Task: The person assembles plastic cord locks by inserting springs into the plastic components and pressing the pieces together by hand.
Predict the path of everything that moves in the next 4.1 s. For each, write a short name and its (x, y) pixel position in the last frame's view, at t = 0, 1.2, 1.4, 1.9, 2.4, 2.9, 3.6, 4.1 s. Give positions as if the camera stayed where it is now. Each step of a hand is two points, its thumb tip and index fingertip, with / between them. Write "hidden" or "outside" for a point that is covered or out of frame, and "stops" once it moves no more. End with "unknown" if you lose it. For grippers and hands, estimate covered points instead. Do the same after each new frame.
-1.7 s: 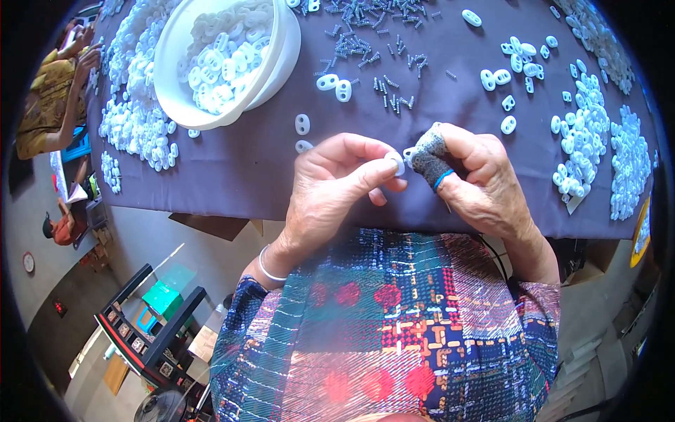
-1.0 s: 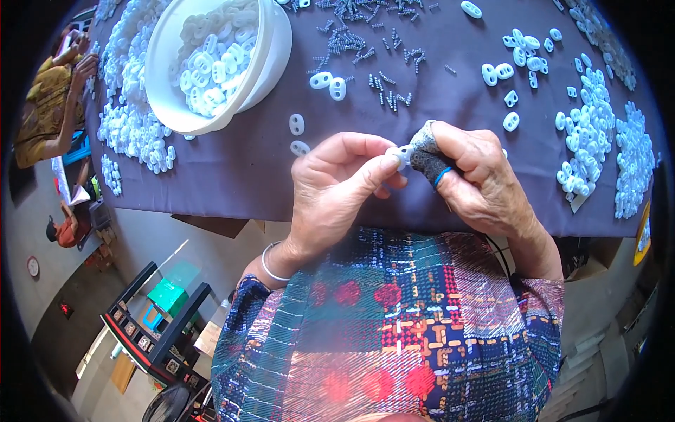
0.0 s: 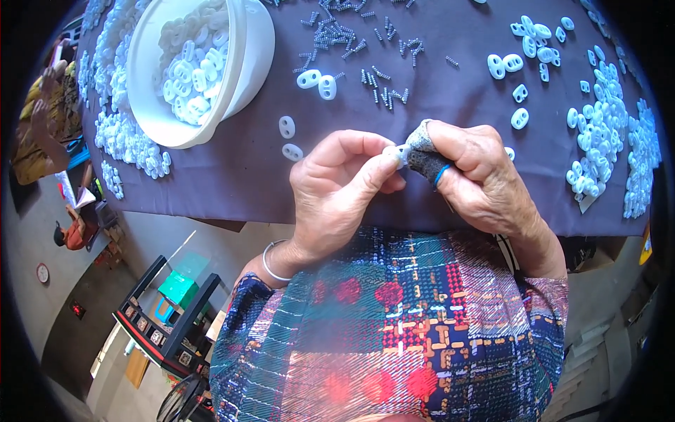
white oval cord lock housing: (393, 156) (401, 158) (401, 161) (402, 165) (401, 173) (400, 179) (402, 181) hidden
left hand: (390, 160)/(387, 146) (388, 158)/(390, 153) (387, 156)/(391, 153) (396, 170)/(399, 174) (395, 179)/(397, 188) (394, 183)/(396, 189) (392, 184)/(394, 188) (137, 102)/(130, 108)
right hand: (445, 176)/(424, 159) (405, 180)/(420, 157) (406, 181)/(423, 162) (414, 189)/(419, 164) (408, 196)/(417, 173) (404, 200)/(416, 180) (406, 202)/(413, 172) (503, 144)/(494, 114)

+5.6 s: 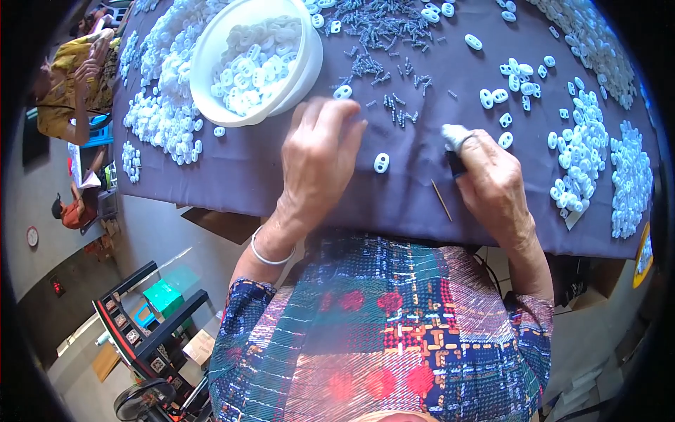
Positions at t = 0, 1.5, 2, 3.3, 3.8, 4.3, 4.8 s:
left hand: (358, 126)/(356, 114) (416, 171)/(409, 145) (416, 174)/(409, 149) (408, 177)/(401, 145) (410, 173)/(405, 135) (421, 162)/(414, 156) (423, 157)/(419, 158)
right hand: (465, 165)/(451, 140) (438, 170)/(435, 164) (449, 174)/(436, 165) (443, 179)/(434, 168) (452, 175)/(439, 168) (443, 166)/(441, 160) (449, 167)/(438, 161)

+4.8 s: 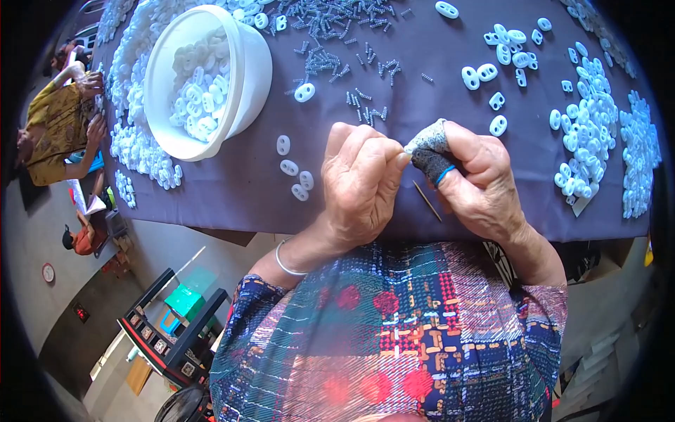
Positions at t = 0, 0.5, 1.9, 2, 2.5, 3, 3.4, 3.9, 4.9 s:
left hand: (405, 153)/(399, 156) (396, 153)/(388, 151) (380, 164)/(382, 153) (381, 164)/(383, 153) (391, 164)/(392, 154) (392, 168)/(389, 155) (394, 173)/(390, 157) (396, 166)/(391, 151) (396, 163)/(392, 152)
right hand: (436, 161)/(423, 156) (429, 157)/(415, 155) (438, 169)/(424, 158) (442, 172)/(425, 160) (437, 175)/(422, 167) (426, 171)/(422, 167) (428, 173)/(419, 171) (424, 164)/(414, 160) (436, 168)/(425, 164)

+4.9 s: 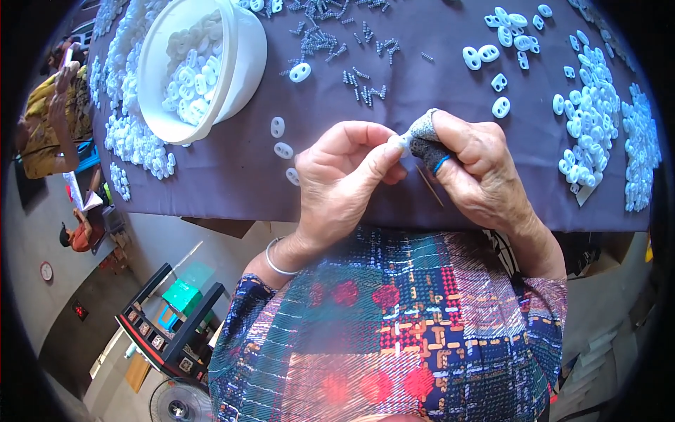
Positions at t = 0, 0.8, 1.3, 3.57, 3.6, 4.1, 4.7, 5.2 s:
white oval cord lock housing: (399, 145) (399, 138) (401, 144) (400, 158) (400, 159) (399, 158) (401, 155) hidden
left hand: (396, 145)/(392, 134) (392, 140)/(388, 131) (385, 143)/(387, 136) (393, 160)/(392, 160) (394, 160)/(392, 160) (396, 159)/(395, 159) (395, 154)/(395, 154) (291, 138)/(284, 138)
right hand: (438, 152)/(427, 146) (434, 154)/(413, 132) (408, 166)/(412, 127) (411, 179)/(411, 151) (410, 179)/(410, 152) (409, 175)/(410, 148) (412, 173)/(409, 148) (452, 139)/(440, 107)

